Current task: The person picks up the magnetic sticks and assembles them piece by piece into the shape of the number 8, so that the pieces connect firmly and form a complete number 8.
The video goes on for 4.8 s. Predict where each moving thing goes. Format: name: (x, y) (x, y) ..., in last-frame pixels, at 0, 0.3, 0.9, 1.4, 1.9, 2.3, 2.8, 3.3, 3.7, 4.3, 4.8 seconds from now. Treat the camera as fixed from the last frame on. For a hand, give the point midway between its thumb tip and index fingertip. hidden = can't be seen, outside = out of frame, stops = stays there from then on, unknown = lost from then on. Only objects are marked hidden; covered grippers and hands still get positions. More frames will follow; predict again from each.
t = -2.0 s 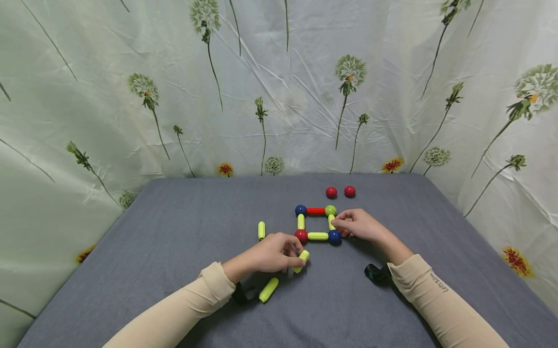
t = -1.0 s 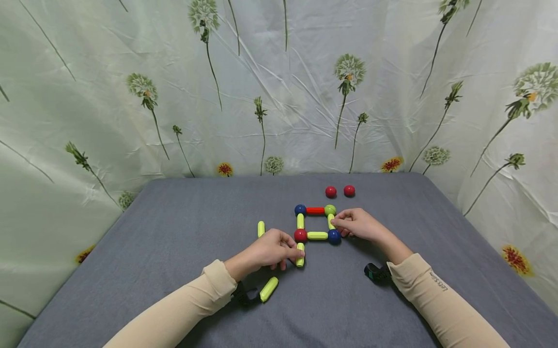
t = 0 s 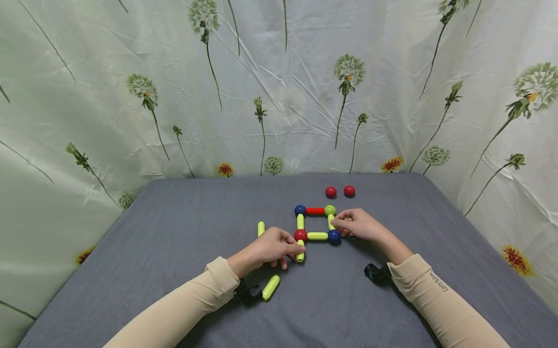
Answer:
left hand: (300, 254) (300, 254) (300, 254) (299, 251) (293, 244) (293, 238) (299, 235) stops
right hand: (331, 224) (331, 224) (331, 224) (331, 224) (331, 224) (331, 224) (331, 224) (331, 222) (335, 217) (340, 196) (336, 191)

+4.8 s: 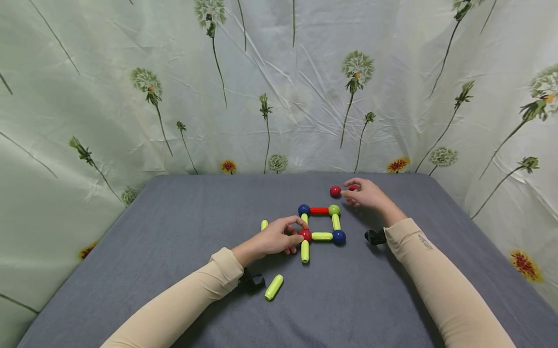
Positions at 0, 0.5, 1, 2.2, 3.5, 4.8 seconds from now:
red magnetic ball: (335, 191) (334, 192) (334, 193) (340, 195) (326, 235) (311, 263)
right hand: (341, 190) (334, 189) (333, 192) (340, 196) (325, 237) (309, 266)

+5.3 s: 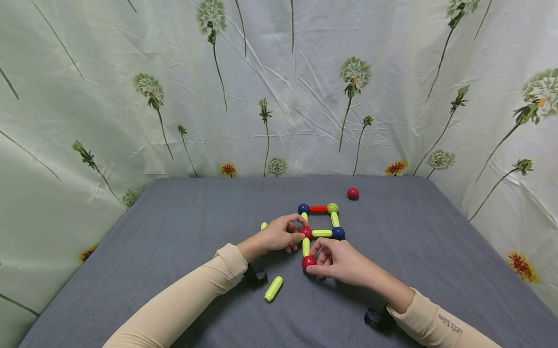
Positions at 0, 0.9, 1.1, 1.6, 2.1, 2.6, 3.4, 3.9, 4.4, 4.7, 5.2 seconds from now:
right hand: (308, 266) (308, 266) (306, 265) (306, 266) (306, 266) (300, 274) (277, 294) (276, 294) (279, 295) (279, 296) (280, 299)

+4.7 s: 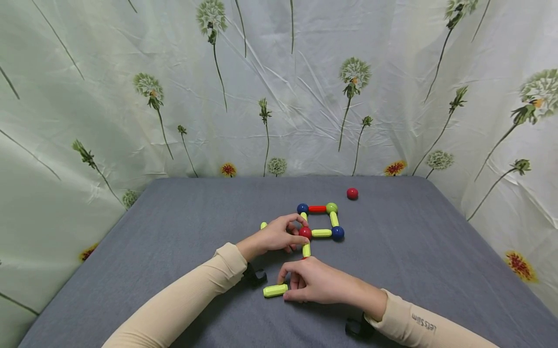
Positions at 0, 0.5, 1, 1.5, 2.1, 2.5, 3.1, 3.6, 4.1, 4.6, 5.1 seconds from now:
yellow-green magnetic stick: (276, 290) (276, 292) (281, 295) (298, 289) (317, 275) (328, 266) (332, 263) (328, 261) stops
left hand: (306, 235) (306, 235) (307, 236) (306, 235) (297, 250) (301, 266) (305, 270) stops
right hand: (279, 295) (280, 298) (286, 300) (304, 294) (323, 280) (333, 272) (337, 267) (333, 265) stops

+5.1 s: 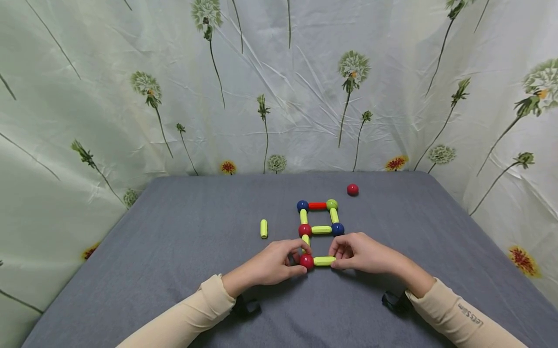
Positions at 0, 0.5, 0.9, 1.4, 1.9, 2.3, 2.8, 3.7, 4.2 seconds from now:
red magnetic ball: (352, 189) (352, 189) (352, 189) (352, 189) (352, 189) (351, 188) (353, 193) (361, 209) (359, 231)
right hand: (330, 264) (334, 254) (342, 228) (355, 201) (353, 193) (351, 191) (351, 192) (361, 210) (359, 232)

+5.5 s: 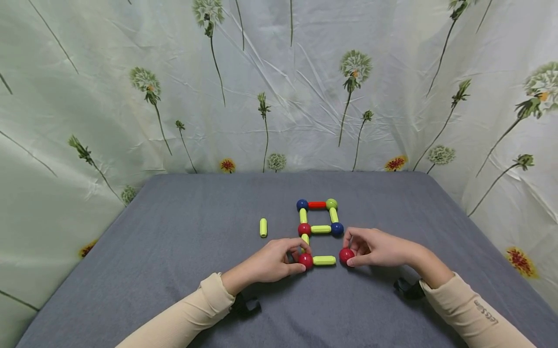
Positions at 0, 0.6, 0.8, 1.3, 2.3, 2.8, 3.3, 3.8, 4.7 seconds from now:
left hand: (307, 265) (306, 265) (306, 265) (306, 265) (306, 264) (295, 248) (269, 225) (261, 222) (266, 226)
right hand: (345, 257) (342, 258) (343, 259) (342, 260) (343, 258) (346, 247) (347, 231) (341, 228) (341, 232)

